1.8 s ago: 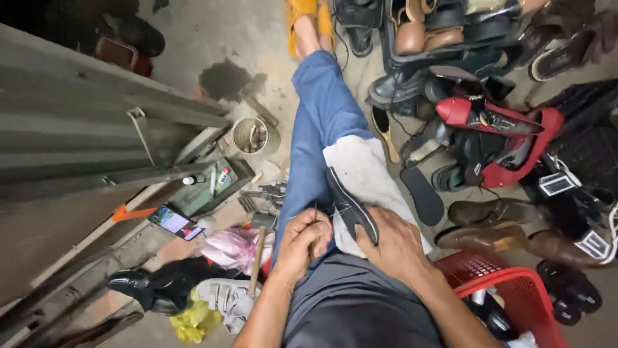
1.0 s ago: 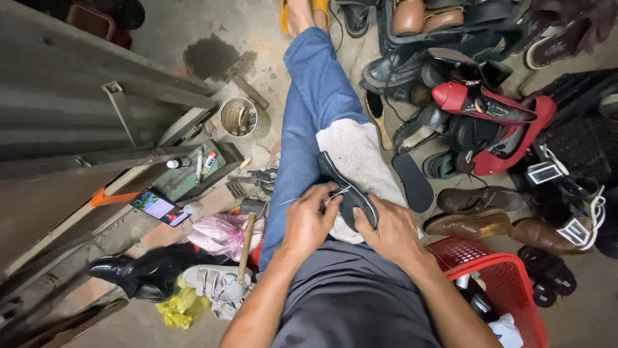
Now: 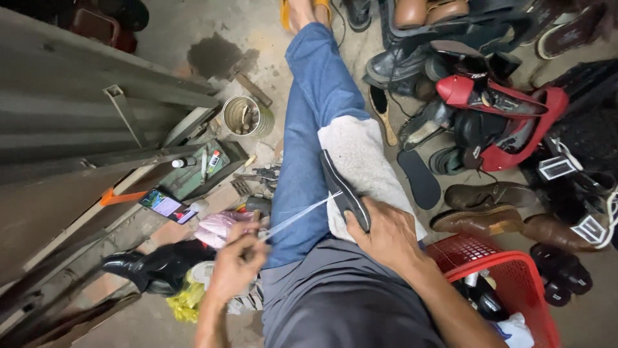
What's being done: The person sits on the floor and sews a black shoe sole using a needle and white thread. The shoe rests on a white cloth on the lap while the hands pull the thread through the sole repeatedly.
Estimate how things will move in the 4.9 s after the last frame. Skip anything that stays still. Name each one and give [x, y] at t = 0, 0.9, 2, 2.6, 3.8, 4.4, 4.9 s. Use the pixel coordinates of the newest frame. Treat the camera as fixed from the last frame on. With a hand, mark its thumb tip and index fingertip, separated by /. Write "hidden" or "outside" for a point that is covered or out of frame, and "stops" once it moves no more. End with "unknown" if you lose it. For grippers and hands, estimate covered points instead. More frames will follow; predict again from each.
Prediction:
black shoe sole: [346, 192] [337, 196] [354, 192] [356, 184] [333, 191] stops
sewing awl needle: [251, 250] [286, 212] [339, 211] [359, 204] [314, 205] stops
white thread: [302, 214] [317, 201] [291, 227] [340, 198] [441, 236] [337, 196] [343, 200]
left hand: [265, 254]/[269, 251] [302, 209]/[295, 188] [347, 209]/[356, 199] [353, 223]/[362, 200] [315, 208]/[333, 199] [324, 206]/[326, 204] [329, 210]/[324, 204]
right hand: [352, 216]/[361, 212] [365, 198]/[361, 175] [358, 221]/[366, 211] [386, 216]/[381, 212] [331, 219]/[345, 202] [352, 212]/[345, 209] [350, 208]/[335, 186]

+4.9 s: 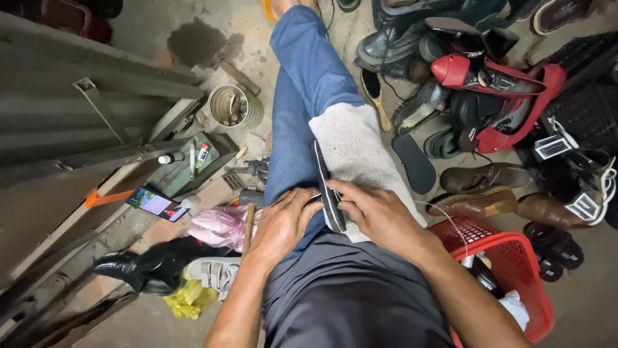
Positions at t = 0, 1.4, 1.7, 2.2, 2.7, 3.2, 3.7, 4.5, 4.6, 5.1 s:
black shoe sole: [327, 189] [338, 187] [340, 181] [328, 181] [328, 181] [328, 181] [337, 179] [354, 172] [353, 173] [347, 178]
sewing awl needle: [312, 199] [319, 228] [319, 192] [233, 251] [205, 285] [313, 206] [325, 206] [349, 187] [349, 188] [337, 190]
white thread: [337, 194] [294, 210] [328, 187] [288, 210] [293, 210] [358, 176] [281, 225] stops
left hand: [324, 205]/[318, 198] [329, 222]/[326, 237] [326, 189]/[321, 188] [247, 252]/[245, 244] [211, 286]/[203, 282] [318, 208]/[323, 195] [331, 207]/[337, 194] [345, 206]/[355, 188] [345, 206]/[357, 188] [323, 204]/[337, 196]
right hand: [344, 202]/[329, 180] [343, 226]/[352, 207] [348, 221]/[370, 221] [376, 198]/[380, 202] [375, 178]/[379, 162] [371, 177]/[386, 199] [349, 218]/[365, 206] [373, 191]/[382, 201] [373, 190]/[381, 200] [356, 200]/[366, 207]

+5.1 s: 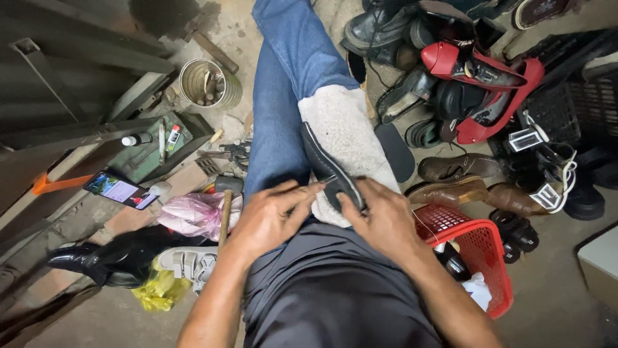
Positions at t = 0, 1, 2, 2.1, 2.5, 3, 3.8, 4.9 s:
black shoe sole: [332, 170] [312, 172] [312, 178] [313, 177] [312, 175] [313, 177] [303, 176] [320, 172]
sewing awl needle: [323, 184] [291, 196] [292, 189] [293, 188] [295, 188] [236, 226] [272, 205] hidden
white thread: [425, 226] [425, 226] [315, 183] [317, 183] [319, 181] [275, 202] [291, 194] [273, 200]
left hand: [308, 199]/[323, 190] [290, 200]/[311, 185] [293, 194]/[295, 186] [292, 192]/[296, 183] [298, 189]/[299, 179] [260, 228]/[237, 239] [286, 201]/[294, 196] [167, 288]/[162, 294]
right hand: [342, 194]/[351, 201] [317, 203]/[326, 186] [325, 193]/[324, 190] [339, 197]/[330, 201] [327, 185]/[321, 173] [331, 189]/[324, 192] [303, 221]/[314, 176] [346, 213]/[354, 199]

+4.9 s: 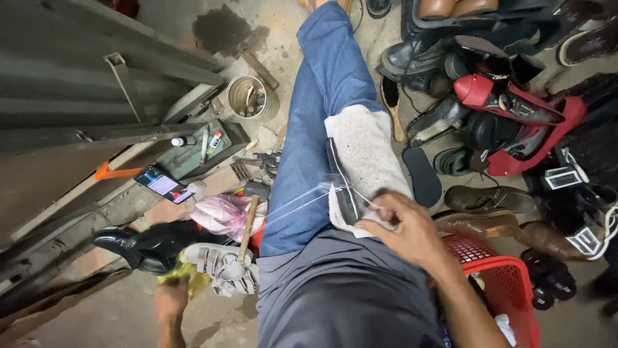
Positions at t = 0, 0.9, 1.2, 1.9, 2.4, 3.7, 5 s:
black shoe sole: [343, 184] [341, 180] [345, 181] [367, 180] [368, 182] [345, 188] [335, 189]
sewing awl needle: hidden [323, 205] [329, 205] [361, 198] [362, 201] [316, 198] [272, 220]
white thread: [295, 206] [338, 198] [357, 196] [288, 217] [288, 217] [341, 197] [306, 201]
left hand: [187, 277]/[181, 281] [332, 207]/[337, 196] [336, 206]/[344, 196] [351, 215]/[363, 198] [352, 217]/[367, 203] [321, 206]/[320, 195] [293, 222]/[273, 225]
right hand: [363, 226]/[373, 213] [391, 194]/[393, 227] [348, 222]/[362, 200] [383, 206]/[387, 219] [385, 205]/[386, 220] [410, 188]/[418, 182] [374, 209]/[365, 199]

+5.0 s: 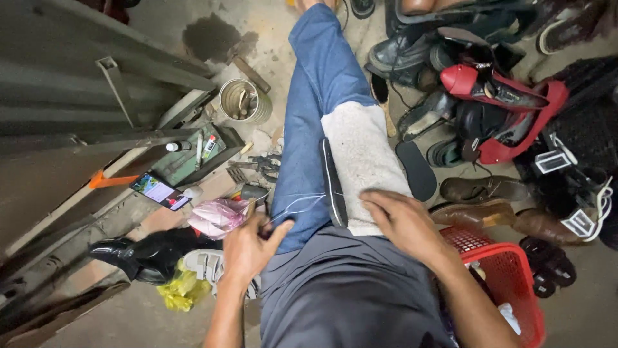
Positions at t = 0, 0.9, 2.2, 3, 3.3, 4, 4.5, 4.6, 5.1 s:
black shoe sole: [333, 185] [333, 185] [333, 185] [326, 186] [343, 184] [344, 179] [337, 196] [343, 188] [401, 198]
sewing awl needle: [268, 226] [301, 237] hidden [297, 211] [233, 243] [329, 207] [314, 217] [323, 211] [245, 260]
white thread: [301, 203] [315, 210] [289, 215] [312, 198] [293, 210] [282, 212] [328, 201] [337, 198] [352, 219]
left hand: [290, 226]/[270, 231] [320, 239]/[322, 236] [191, 291]/[186, 301] [300, 218]/[304, 210] [242, 241]/[249, 245] [332, 214]/[343, 198] [321, 218]/[333, 205] [318, 221]/[332, 207] [267, 247]/[274, 235]
right hand: [368, 205]/[358, 196] [371, 205]/[365, 214] [416, 186]/[411, 175] [318, 231]/[323, 185] [344, 211]/[350, 183] [350, 214]/[366, 213] [337, 223]/[360, 232] [356, 216]/[377, 223] [439, 264]/[452, 278]

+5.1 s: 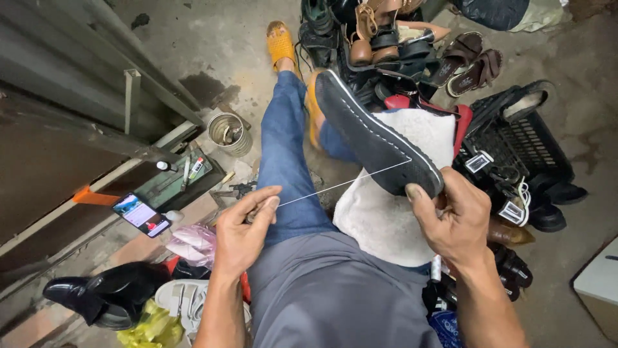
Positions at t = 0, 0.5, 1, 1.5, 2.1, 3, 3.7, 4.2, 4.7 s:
black shoe sole: [377, 135] [340, 168] [354, 169] [354, 164] [352, 166] [340, 169] stops
sewing awl needle: [257, 213] [194, 239] [267, 211] [370, 166] [372, 163] [342, 158] [333, 162] [335, 159] [287, 189]
white thread: [343, 184] [297, 197] [319, 196] [302, 187] [302, 187] [302, 187] [351, 159] [353, 156] [317, 176]
left hand: [275, 203]/[282, 189] [205, 238]/[203, 228] [276, 203]/[267, 180] [360, 185]/[370, 169] [362, 179]/[372, 163] [324, 165]/[343, 162] [333, 165]/[333, 170] [341, 160]/[339, 159] [319, 193]/[290, 195]
right hand: [409, 184]/[421, 198] [384, 192]/[392, 197] [395, 188]/[399, 188] [383, 186]/[389, 185] [383, 184]/[386, 181] [351, 179]/[360, 186] [375, 155]/[370, 145] [383, 173]/[373, 169] [362, 170]/[355, 151]

